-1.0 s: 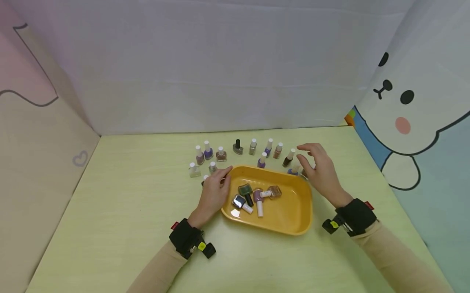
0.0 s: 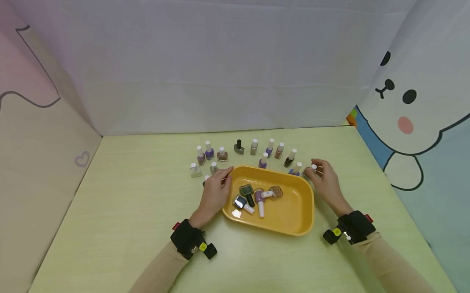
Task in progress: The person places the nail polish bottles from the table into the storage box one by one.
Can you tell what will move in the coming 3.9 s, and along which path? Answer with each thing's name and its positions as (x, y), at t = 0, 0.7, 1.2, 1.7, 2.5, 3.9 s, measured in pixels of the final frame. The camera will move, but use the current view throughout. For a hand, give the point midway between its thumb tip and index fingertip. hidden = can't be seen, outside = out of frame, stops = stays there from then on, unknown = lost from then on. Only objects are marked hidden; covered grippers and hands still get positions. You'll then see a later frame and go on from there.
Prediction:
right hand: (309, 164) (308, 168) (310, 169) (315, 169) (300, 176) (281, 208)

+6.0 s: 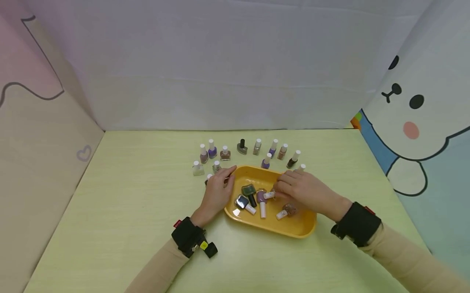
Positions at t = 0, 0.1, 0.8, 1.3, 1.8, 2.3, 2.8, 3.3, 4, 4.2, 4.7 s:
periwinkle blue nail polish bottle: (302, 168) (302, 168) (302, 168) (302, 168) (299, 171) (299, 171) (300, 170) (305, 167) (299, 175) (296, 178) (287, 192)
right hand: (274, 195) (275, 191) (290, 168) (294, 166) (297, 168) (297, 168) (299, 167) (305, 162) (298, 173) (295, 180) (288, 196)

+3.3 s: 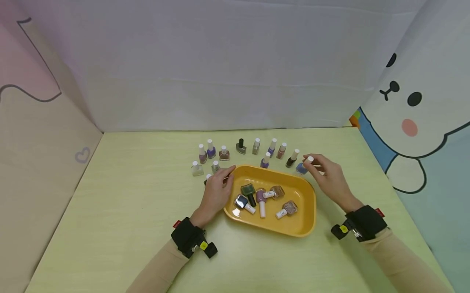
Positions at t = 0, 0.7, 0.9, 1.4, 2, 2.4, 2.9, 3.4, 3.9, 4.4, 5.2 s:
periwinkle blue nail polish bottle: (304, 166) (298, 174) (296, 177) (287, 191) hidden hidden hidden (281, 206) (288, 199) stops
right hand: (304, 161) (297, 172) (294, 179) (287, 195) (284, 203) (286, 205) (284, 210) (282, 206) (284, 191) (293, 180) (295, 176)

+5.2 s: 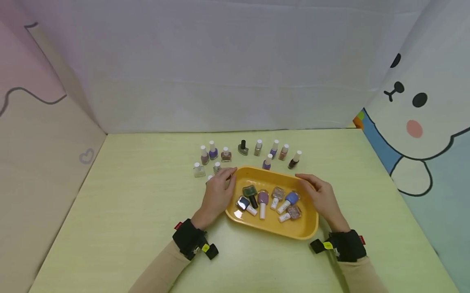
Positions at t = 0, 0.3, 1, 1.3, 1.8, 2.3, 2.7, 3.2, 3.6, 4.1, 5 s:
black nail polish bottle with white cap: (209, 180) (209, 180) (210, 182) (210, 182) (210, 180) (216, 174) (234, 181) (246, 187) (251, 190) (256, 194) (253, 192)
left hand: (236, 172) (226, 166) (213, 178) (212, 183) (212, 184) (217, 176) (232, 180) (240, 184) (244, 184) (249, 190) (248, 186)

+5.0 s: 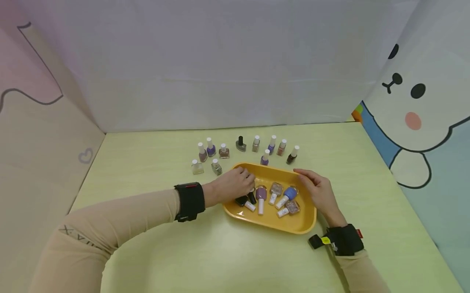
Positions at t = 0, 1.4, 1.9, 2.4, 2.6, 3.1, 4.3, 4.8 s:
black nail polish bottle with white cap: (251, 188) (245, 178) stops
clear nail polish bottle: (197, 168) (197, 168) (197, 168) (197, 168) (196, 166) (195, 166) (203, 163) (219, 171)
left hand: (246, 182) (232, 159) (203, 155) (198, 162) (198, 163) (199, 165) (206, 163) (222, 171)

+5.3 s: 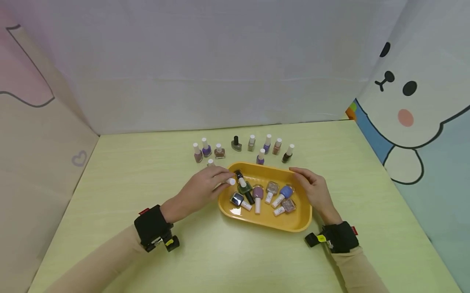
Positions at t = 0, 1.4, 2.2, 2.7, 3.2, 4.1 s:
clear nail polish bottle: (230, 182) hidden hidden hidden (248, 209) (245, 203)
left hand: (231, 182) (245, 201) (248, 203) (249, 205) (250, 208) (246, 166)

